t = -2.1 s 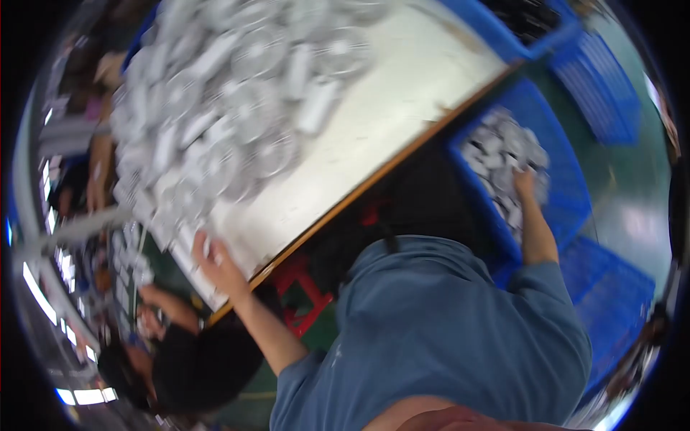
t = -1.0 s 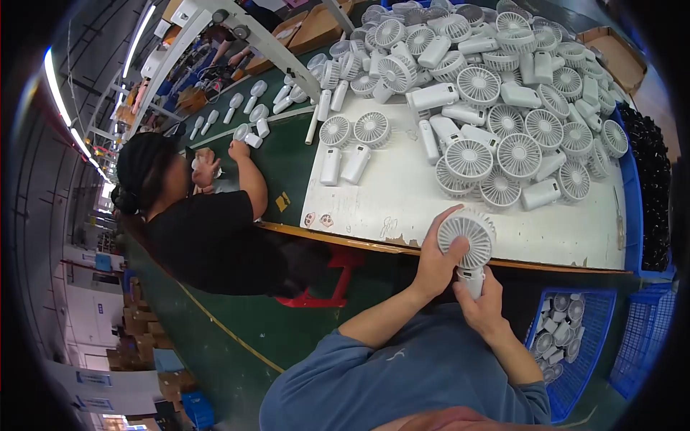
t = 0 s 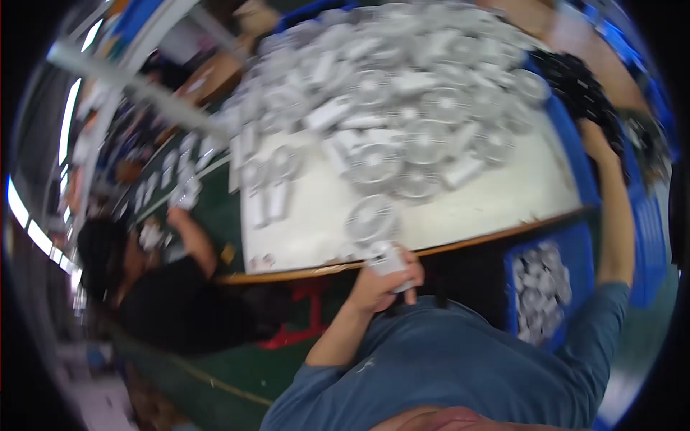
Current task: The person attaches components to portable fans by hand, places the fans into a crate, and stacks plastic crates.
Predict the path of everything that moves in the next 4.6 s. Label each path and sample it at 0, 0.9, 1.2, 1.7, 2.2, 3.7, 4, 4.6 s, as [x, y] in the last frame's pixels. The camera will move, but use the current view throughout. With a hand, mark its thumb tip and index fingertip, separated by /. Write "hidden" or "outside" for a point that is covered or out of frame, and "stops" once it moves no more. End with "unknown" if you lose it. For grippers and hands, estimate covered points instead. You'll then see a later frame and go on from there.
white handheld fan: [378, 237] [373, 232] [370, 231] [367, 232] [365, 233] [368, 276] [367, 275] [445, 236]
black plastic cap: hidden hidden hidden hidden hidden [373, 277] [382, 278] [444, 251]
left hand: [407, 273]/[410, 259] [409, 267]/[408, 255] [407, 264]/[407, 252] [404, 263]/[404, 251] [401, 264]/[400, 251] [378, 284]/[410, 290] [365, 271]/[409, 280] [407, 273]/[415, 237]
right hand: [580, 131]/[575, 125] [584, 118]/[581, 119] [582, 118]/[582, 116] [581, 116]/[580, 119] [584, 117]/[583, 114] [392, 281]/[373, 271] [389, 291]/[372, 271] [429, 275]/[422, 240]

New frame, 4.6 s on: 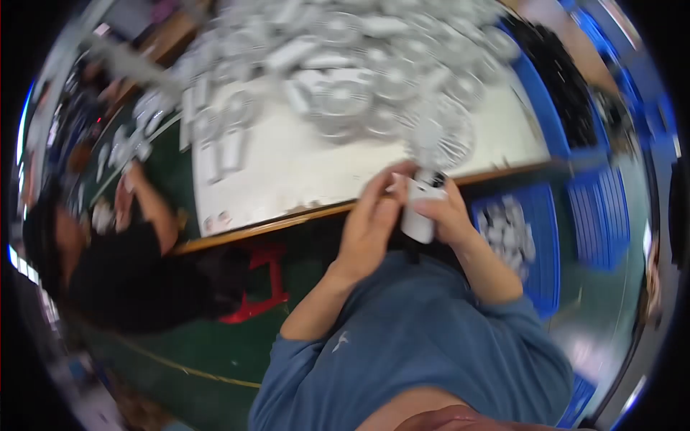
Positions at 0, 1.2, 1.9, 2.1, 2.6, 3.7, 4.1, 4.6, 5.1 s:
white handheld fan: [431, 162] [467, 172] [457, 177] [434, 162] [405, 157] [389, 161] [391, 162] [389, 164] [408, 187]
small screwdriver: [529, 117] [529, 117] [529, 117] [529, 117] [512, 131] [421, 210] [422, 214] [414, 216] [454, 158]
black plastic cap: [431, 178] [467, 192] [449, 190] [432, 175] [406, 170] [390, 177] [392, 178] [387, 179] [404, 200]
left hand: [395, 200]/[397, 165] [451, 210]/[443, 184] [458, 210]/[454, 196] [442, 197]/[439, 184] [387, 168]/[423, 166] [376, 173]/[409, 171] [377, 172]/[411, 171] [382, 179]/[401, 174] [389, 191]/[416, 203]
right hand: [417, 204]/[404, 170] [464, 197]/[447, 169] [467, 202]/[458, 182] [517, 138]/[526, 123] [518, 145]/[517, 129] [447, 221]/[438, 197] [449, 221]/[441, 197] [447, 226]/[436, 202] [476, 168]/[466, 157]

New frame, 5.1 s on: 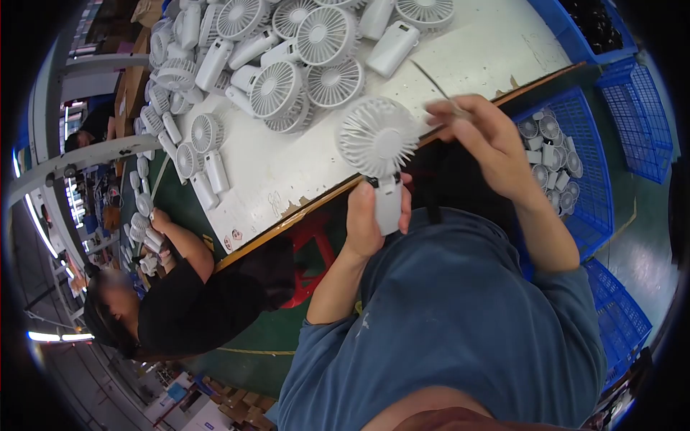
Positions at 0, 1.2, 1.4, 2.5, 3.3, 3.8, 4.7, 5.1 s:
white handheld fan: [382, 162] [416, 236] [381, 242] [336, 189] [304, 164] [316, 173] [323, 191] [329, 192]
small screwdriver: [444, 95] [523, 44] [534, 37] stops
black plastic cap: hidden hidden hidden hidden [368, 157] [299, 175] [321, 193] [330, 191]
left hand: [355, 180]/[402, 175] [397, 205]/[413, 214] [352, 217]/[377, 215] [280, 209]/[328, 187] [358, 176]/[341, 164] [352, 199]/[371, 180] [316, 212]/[378, 181] [321, 209]/[379, 187]
right hand: [459, 119]/[442, 105] [440, 115]/[436, 135] [448, 140]/[442, 151] outside [372, 164]/[357, 150] [328, 179]/[294, 159] [339, 193]/[322, 179] [352, 195]/[335, 173]

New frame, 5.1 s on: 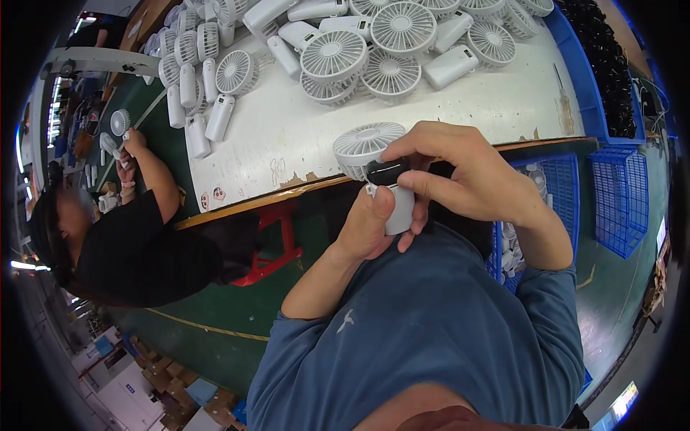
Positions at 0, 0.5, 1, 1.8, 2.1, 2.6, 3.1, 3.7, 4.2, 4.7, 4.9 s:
white handheld fan: [379, 172] [388, 180] [389, 174] [544, 194] [529, 250] hidden hidden hidden hidden hidden hidden
white handheld fan: [229, 93] [229, 93] [229, 93] [229, 93] [229, 93] [229, 93] [229, 89] [313, 153] [383, 163] [369, 171] [366, 163]
black plastic cap: [387, 171] [393, 171] [389, 176] [539, 205] hidden hidden hidden hidden hidden hidden hidden
left hand: [375, 186]/[423, 184] [377, 199]/[431, 198] [337, 162]/[419, 154] [479, 239]/[475, 177] [468, 207]/[463, 181] [415, 173]/[411, 145] [229, 114]/[206, 105] [352, 184]/[327, 150] [400, 193]/[434, 167] [418, 250]/[420, 234] [411, 227]/[411, 208]
right hand: [410, 182]/[396, 156] [420, 174]/[408, 151] [412, 204]/[392, 164] [529, 202]/[526, 192] [522, 247]/[518, 251] [505, 232]/[505, 233] [499, 200]/[499, 196] [389, 230]/[384, 192] [412, 223]/[411, 196] [584, 54]/[579, 47] [583, 49]/[581, 48]

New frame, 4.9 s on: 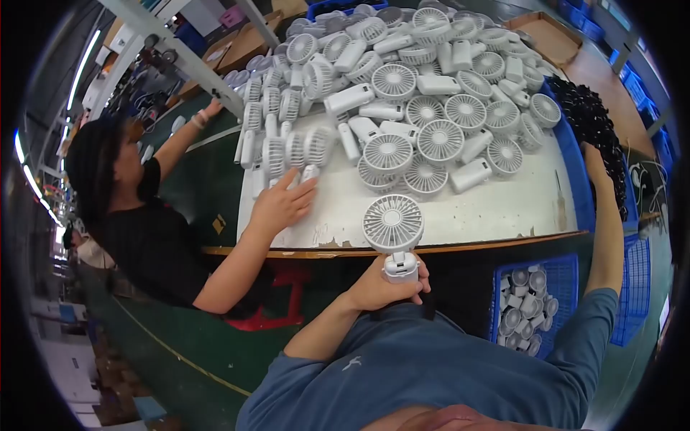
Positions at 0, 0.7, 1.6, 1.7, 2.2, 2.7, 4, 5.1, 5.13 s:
white handheld fan: [396, 238] [374, 225] [377, 226] [390, 232] [403, 248] [415, 244] hidden hidden hidden
white handheld fan: hidden [292, 172] [292, 172] [292, 172] [292, 172] [292, 172] [292, 172] [410, 233] [412, 233]
black plastic cap: hidden hidden hidden [549, 155] [400, 248] hidden hidden hidden hidden
left hand: [422, 286]/[424, 274] [405, 264]/[405, 252] [409, 258]/[409, 246] [416, 259]/[417, 249] [402, 257]/[433, 265] [436, 270]/[434, 233] [315, 199]/[304, 182] [392, 248]/[375, 214] [388, 243]/[372, 210]
right hand: [582, 150]/[581, 150] [593, 147]/[594, 144] [588, 138]/[588, 133] [551, 163]/[549, 152] [418, 262]/[407, 240] [410, 272]/[420, 233] [526, 343]/[522, 346] [395, 279]/[399, 251] [396, 280]/[399, 252]

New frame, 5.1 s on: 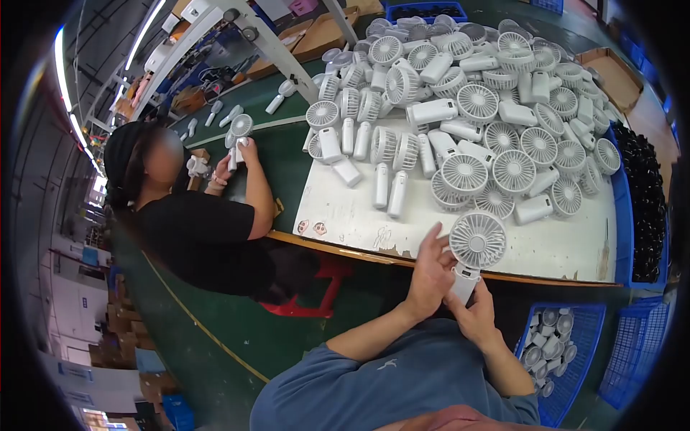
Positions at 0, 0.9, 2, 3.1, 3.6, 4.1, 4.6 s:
white handheld fan: [472, 255] [429, 244] [431, 235] [454, 230] [468, 257] [465, 260] [554, 345]
black plastic cap: hidden hidden hidden [489, 261] [477, 249] hidden hidden
left hand: [454, 263]/[444, 228] [461, 296]/[468, 284] [454, 273]/[457, 260] [487, 266]/[488, 248] [470, 260]/[489, 276] [494, 276]/[497, 255] [392, 176]/[364, 158]
right hand: [449, 298]/[458, 272] [644, 221]/[645, 214] [638, 209]/[640, 207] [500, 265]/[506, 252] [489, 263]/[488, 241] [471, 288]/[485, 256] [542, 352]/[547, 354]

